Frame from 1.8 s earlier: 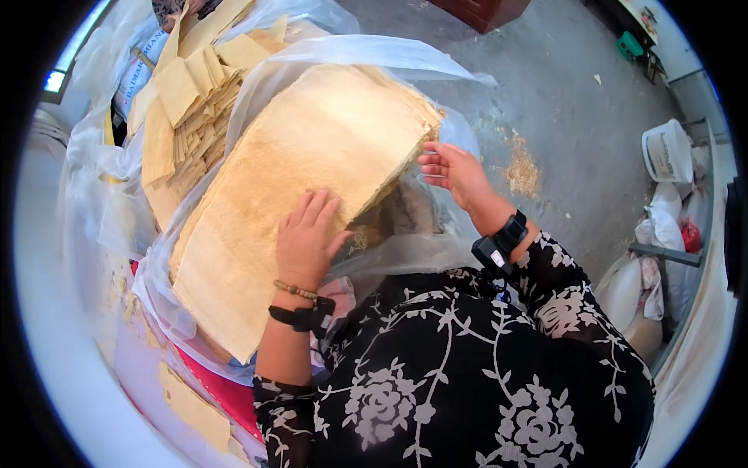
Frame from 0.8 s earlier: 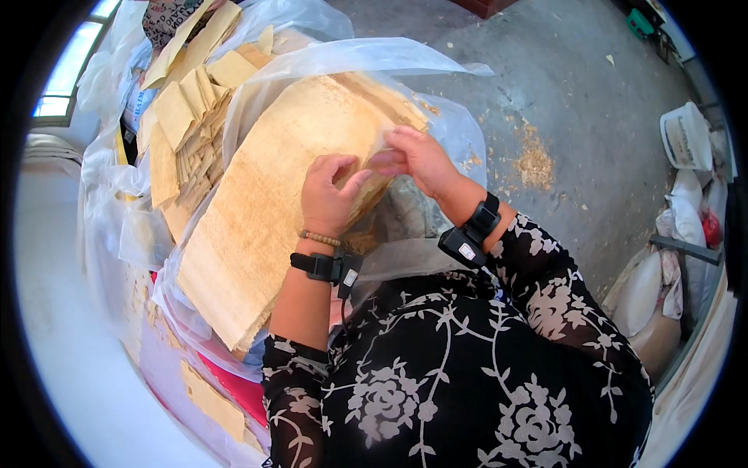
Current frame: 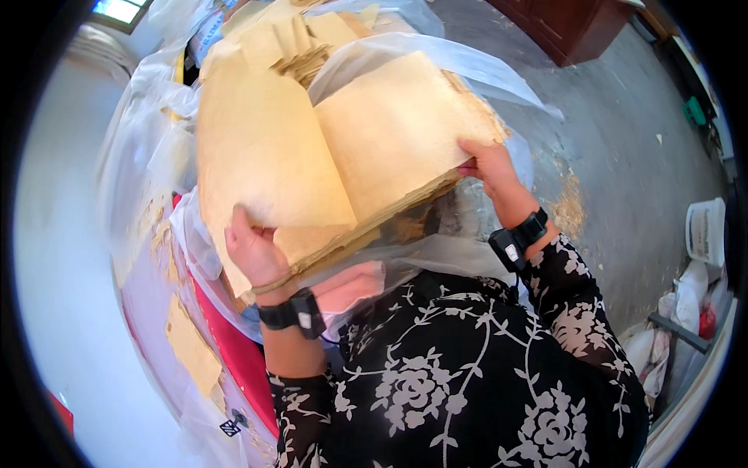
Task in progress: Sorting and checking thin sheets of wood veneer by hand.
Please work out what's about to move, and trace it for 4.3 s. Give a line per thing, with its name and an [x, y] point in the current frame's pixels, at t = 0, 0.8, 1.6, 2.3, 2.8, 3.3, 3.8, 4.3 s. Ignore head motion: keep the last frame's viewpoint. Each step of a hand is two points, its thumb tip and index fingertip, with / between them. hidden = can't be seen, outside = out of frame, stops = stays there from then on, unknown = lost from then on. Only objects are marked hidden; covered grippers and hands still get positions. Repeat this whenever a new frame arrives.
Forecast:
thin veneer sheet: [271, 158] [266, 214] [239, 218] [161, 226] [319, 201] [329, 192] [346, 176] [346, 168]
left hand: [237, 208]/[247, 216] [252, 274]/[253, 274] [241, 252]/[228, 244] [195, 286]/[175, 272] [311, 259]/[305, 262] [351, 251]/[367, 247] [303, 268]/[313, 240] [315, 214]/[307, 228]
right hand: [466, 138]/[465, 140] [312, 206]/[328, 195] [290, 215]/[288, 200] [316, 243]/[302, 209] [383, 175]/[385, 169] [400, 233]/[373, 215] [418, 192]/[408, 187] [406, 169]/[417, 152]

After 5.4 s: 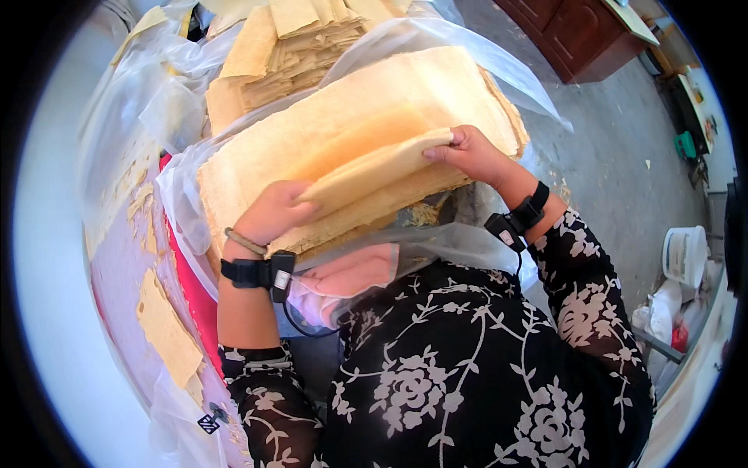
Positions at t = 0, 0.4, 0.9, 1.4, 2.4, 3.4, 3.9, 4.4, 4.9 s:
thin veneer sheet: [372, 170] [350, 163] [342, 160] [338, 166] [293, 93] [220, 104] stops
small veneer scrap: hidden hidden hidden hidden hidden hidden [208, 106] [115, 211] [150, 300]
left hand: [315, 205]/[318, 199] [298, 201]/[294, 191] [401, 194]/[377, 142] [399, 194]/[373, 145] [281, 159]/[280, 142] [222, 131]/[220, 133] [214, 120]/[210, 119] [128, 236]/[124, 228] [233, 283]/[217, 269]
right hand: [428, 156]/[420, 149] [409, 131]/[414, 133] [405, 131]/[424, 132] [385, 142]/[382, 112] [423, 104]/[418, 85] [428, 127]/[417, 99] [428, 126]/[417, 99] [426, 115]/[419, 92] [420, 110]/[416, 88]

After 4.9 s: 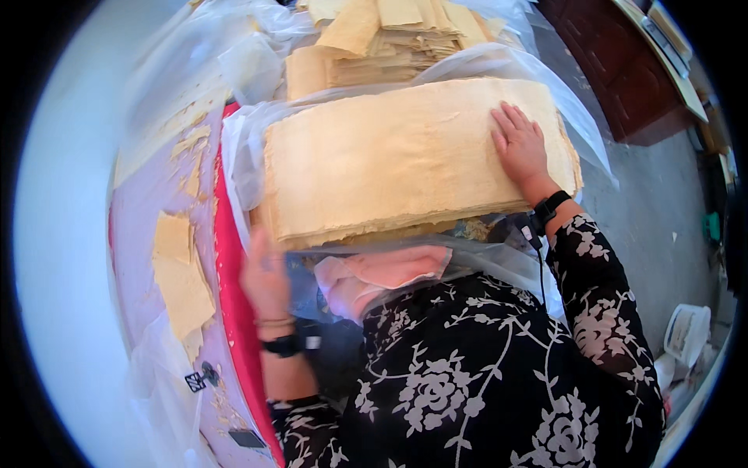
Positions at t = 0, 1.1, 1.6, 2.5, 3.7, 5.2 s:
thin veneer sheet: hidden hidden hidden hidden [463, 154] [457, 104]
stack of long veneer sheets: [411, 158] [426, 140] [435, 147] [423, 144] [445, 158] [438, 157]
left hand: [276, 243]/[263, 225] [318, 185]/[330, 167] [317, 202]/[331, 196] [321, 201]/[334, 187] [502, 204]/[507, 171] [459, 115]/[456, 115]
right hand: [498, 132]/[498, 111] [472, 187]/[475, 147] [508, 187]/[498, 181] [584, 175]/[586, 159] [539, 192]/[529, 188] [542, 177]/[531, 176]

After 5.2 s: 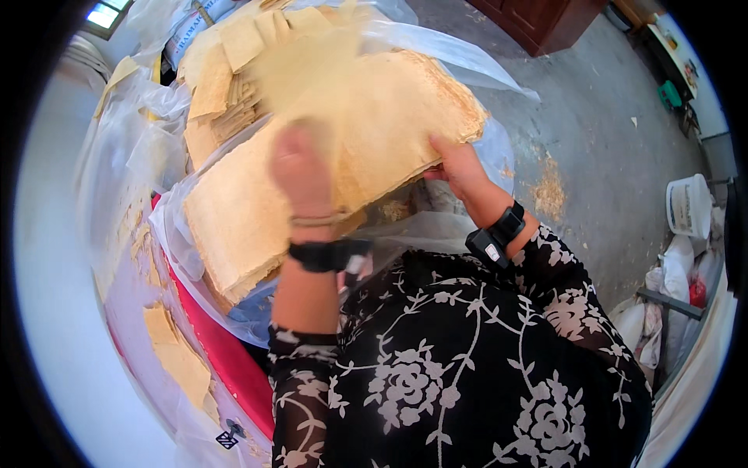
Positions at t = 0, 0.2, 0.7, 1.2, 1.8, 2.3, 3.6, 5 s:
thin veneer sheet: [298, 117] [214, 138] [311, 164] [297, 152] [315, 166] [302, 169] [356, 135] [304, 160]
stack of long veneer sheets: [333, 161] [322, 172] stops
left hand: [301, 127]/[305, 125] [193, 154]/[209, 141] [401, 226]/[404, 206] [225, 230]/[228, 213] [230, 252]/[230, 240] [213, 255]/[210, 239] [432, 168]/[422, 134] [299, 224]/[301, 213]
right hand: [432, 132]/[425, 136] [426, 161]/[421, 173] [434, 121]/[422, 122] [463, 78]/[455, 72] [450, 124]/[442, 123] [453, 126]/[447, 124] [438, 149]/[410, 148] [384, 221]/[374, 212]

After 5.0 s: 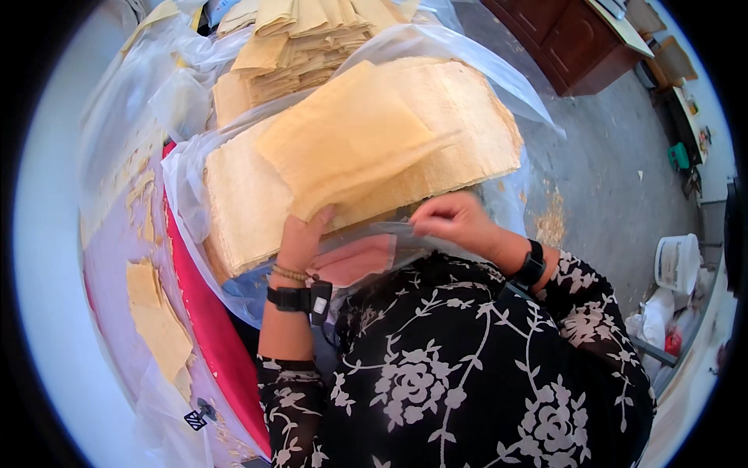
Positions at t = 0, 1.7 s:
thin veneer sheet: [351, 140] [352, 157]
left hand: [331, 204]/[334, 193] [298, 174]/[295, 193]
right hand: [422, 218]/[411, 208] [403, 117]/[408, 124]

